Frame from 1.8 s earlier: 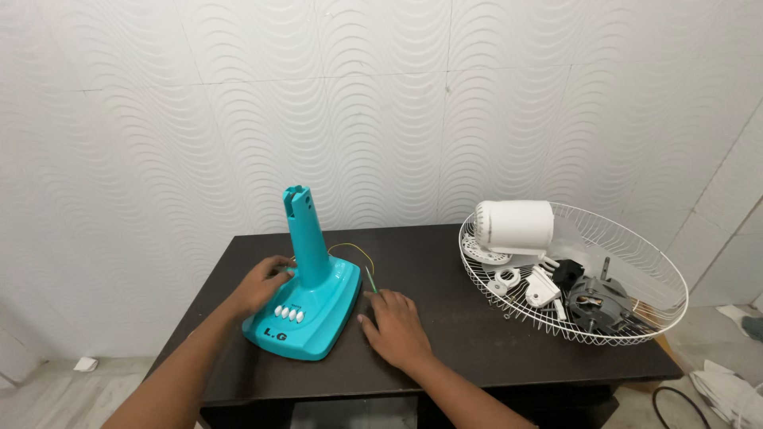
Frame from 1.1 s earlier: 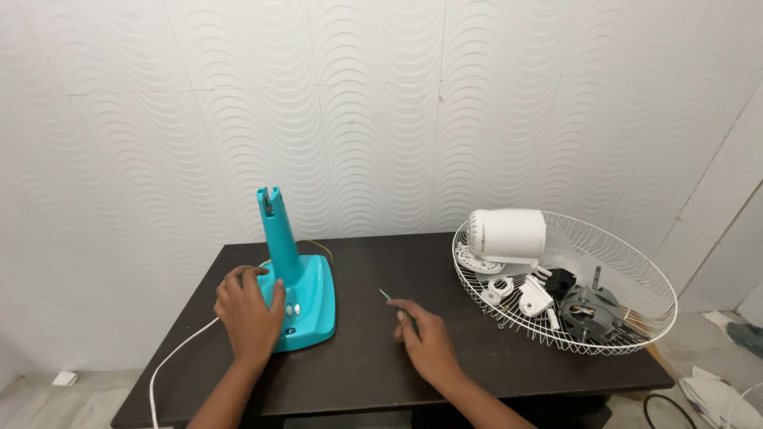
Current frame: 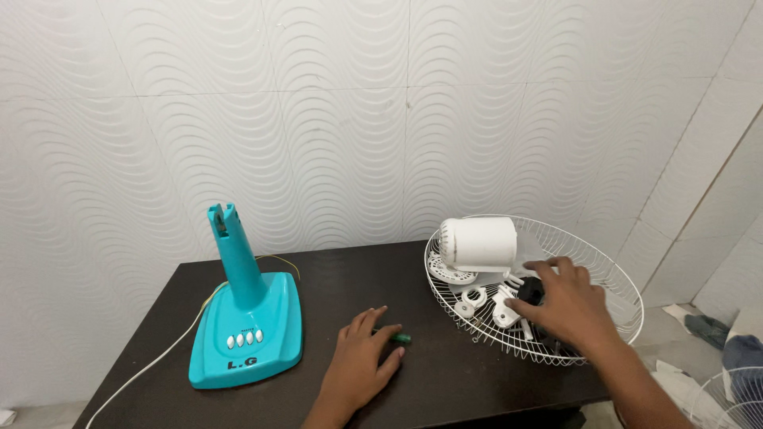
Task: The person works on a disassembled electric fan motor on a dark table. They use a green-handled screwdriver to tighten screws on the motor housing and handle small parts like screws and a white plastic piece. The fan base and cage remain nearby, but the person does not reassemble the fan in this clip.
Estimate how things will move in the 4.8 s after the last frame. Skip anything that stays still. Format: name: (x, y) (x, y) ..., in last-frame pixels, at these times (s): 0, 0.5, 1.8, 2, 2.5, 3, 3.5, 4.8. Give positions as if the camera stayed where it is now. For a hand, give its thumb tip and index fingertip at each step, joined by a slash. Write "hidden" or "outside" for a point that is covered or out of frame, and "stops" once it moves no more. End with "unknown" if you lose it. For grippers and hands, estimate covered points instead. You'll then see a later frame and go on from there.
green-handled screwdriver: (397, 337) (400, 337) (186, 348) (177, 353) (173, 366) stops
grey metal fan motor: (564, 323) (563, 321) (409, 319) (382, 325) (377, 333) (381, 328) stops
left hand: (399, 352)/(399, 327) (397, 353)/(397, 326) (187, 351)/(180, 343) (180, 361)/(171, 354) (280, 357)/(270, 334) (378, 356)/(379, 300) (376, 354)/(373, 298) (377, 351)/(374, 298)
right hand: (507, 307)/(529, 267) (546, 345)/(562, 298) (409, 356)/(405, 294) (381, 344)/(376, 294) (370, 354)/(373, 299) (384, 315)/(391, 283) (520, 281)/(520, 274) (467, 298)/(467, 291)

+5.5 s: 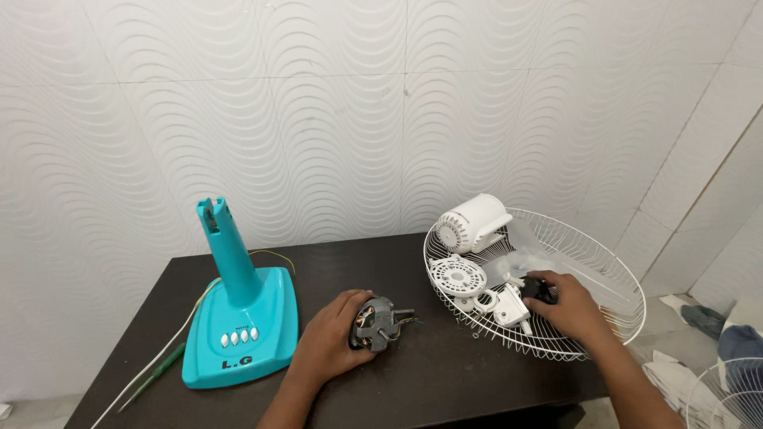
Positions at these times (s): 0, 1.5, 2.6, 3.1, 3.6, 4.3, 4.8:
grey metal fan motor: (373, 324) (356, 317) (365, 324) (364, 324) (367, 323) (368, 322) (372, 315)
black gearbox with white knob: (538, 291) (410, 288) (387, 329) (372, 338) (377, 339) (376, 339) (381, 335)
left hand: (374, 348)/(369, 294) (377, 341)/(347, 290) (381, 350)/(354, 295) (382, 348)/(355, 296) (383, 355)/(359, 297) (382, 356)/(360, 295) (374, 344)/(368, 287)
right hand: (522, 302)/(528, 273) (429, 285)/(421, 263) (392, 345)/(405, 319) (391, 360)/(386, 325) (380, 358)/(395, 317) (370, 358)/(394, 327) (377, 359)/(391, 319)

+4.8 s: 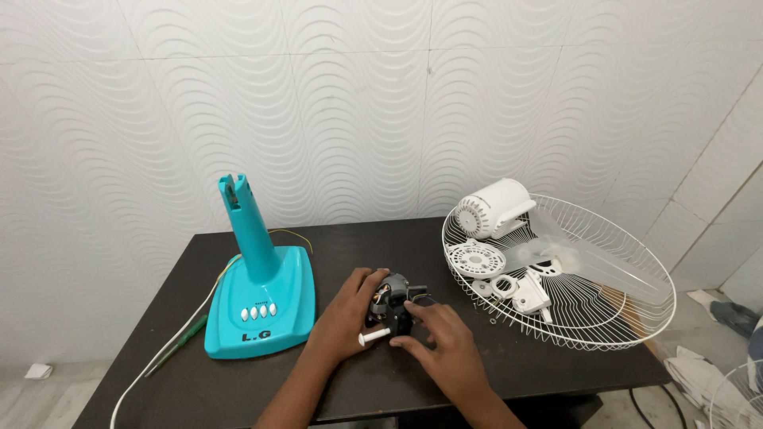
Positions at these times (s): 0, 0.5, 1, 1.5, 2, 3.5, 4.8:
black gearbox with white knob: (401, 318) (403, 313) (406, 309) (404, 309) (418, 298) (411, 297) (406, 305)
left hand: (391, 328)/(385, 271) (403, 346)/(389, 267) (397, 338)/(385, 271) (375, 296)/(374, 281) (390, 312)/(382, 281) (403, 338)/(377, 281) (415, 329)/(372, 297)
right hand: (393, 343)/(408, 304) (398, 336)/(407, 294) (402, 331)/(410, 291) (405, 330)/(400, 295) (429, 311)/(423, 283) (420, 309)/(416, 286) (412, 329)/(400, 298)

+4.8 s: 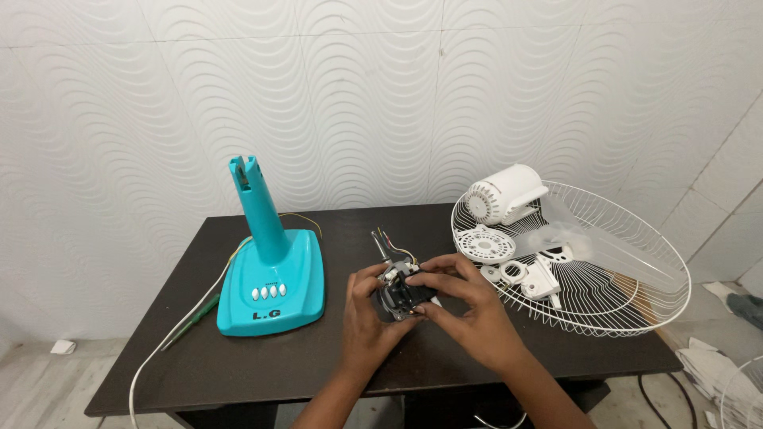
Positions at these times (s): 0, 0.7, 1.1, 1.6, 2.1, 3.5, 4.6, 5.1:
black gearbox with white knob: (416, 288) (422, 285) (419, 285) (417, 285) (417, 285) (401, 266) stops
left hand: (424, 313)/(382, 281) (430, 317)/(384, 284) (430, 319)/(388, 280) (429, 318)/(391, 285) (430, 320)/(397, 284) (418, 302)/(378, 273) stops
right hand: (421, 312)/(410, 282) (432, 301)/(427, 270) (429, 302)/(420, 271) (419, 303)/(411, 271) (419, 301)/(408, 273) (533, 325)/(535, 302) (532, 319)/(548, 294) (465, 310)/(487, 285)

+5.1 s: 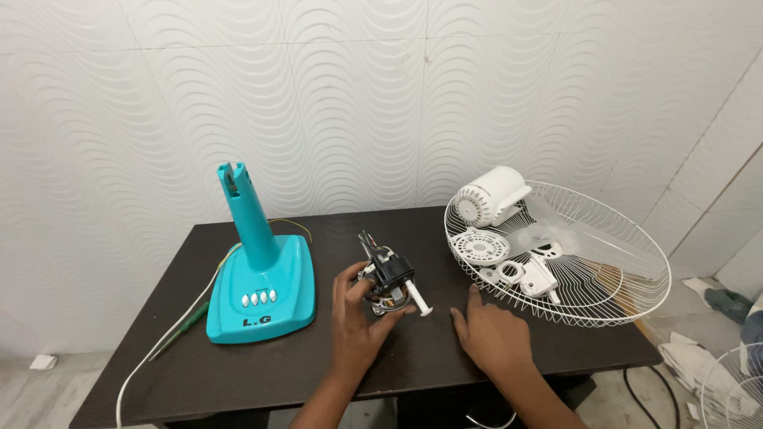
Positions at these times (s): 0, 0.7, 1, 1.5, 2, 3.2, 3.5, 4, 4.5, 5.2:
grey metal fan motor: (385, 291) (384, 290) (382, 288) (382, 289) (383, 290) (408, 299) stops
black gearbox with white knob: (395, 273) (393, 272) (391, 270) (393, 271) (394, 271) (435, 307) (436, 310) stops
small metal screw: hidden hidden (479, 302) (474, 305) (470, 309) (436, 292) (429, 290) (424, 302) stops
left hand: (412, 310)/(371, 279) (410, 308)/(369, 278) (411, 308)/(368, 277) (411, 308)/(367, 279) (411, 308)/(369, 278) (422, 329)/(417, 308) (412, 322)/(423, 311) stops
right hand: (456, 312)/(476, 286) (458, 317)/(477, 299) (466, 318)/(486, 300) (472, 318)/(481, 298) (474, 318)/(473, 310) (438, 302)/(438, 292) (440, 303)/(431, 288) (435, 306)/(432, 299) stops

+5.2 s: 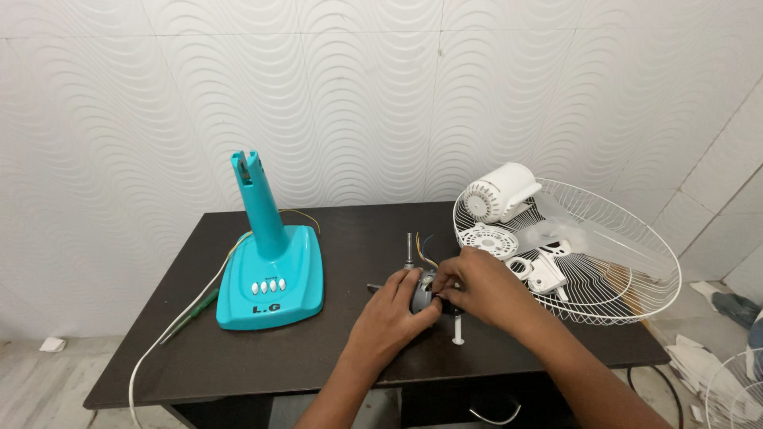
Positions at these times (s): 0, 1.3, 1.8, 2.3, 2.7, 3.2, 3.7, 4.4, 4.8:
grey metal fan motor: (420, 291) (416, 288) (407, 276) stops
black gearbox with white knob: (449, 304) (444, 302) (436, 282) stops
left hand: (422, 311)/(434, 300) (419, 307)/(430, 293) (413, 301)/(418, 278) (404, 301)/(412, 289) (404, 301)/(411, 290) (400, 302)/(413, 285) stops
right hand: (443, 297)/(439, 287) (438, 292)/(444, 283) (438, 302)/(461, 252) (431, 310)/(437, 260) (432, 310)/(434, 264) (432, 311)/(433, 282) (421, 308)/(425, 273) (417, 305)/(427, 271) (424, 305)/(431, 267)

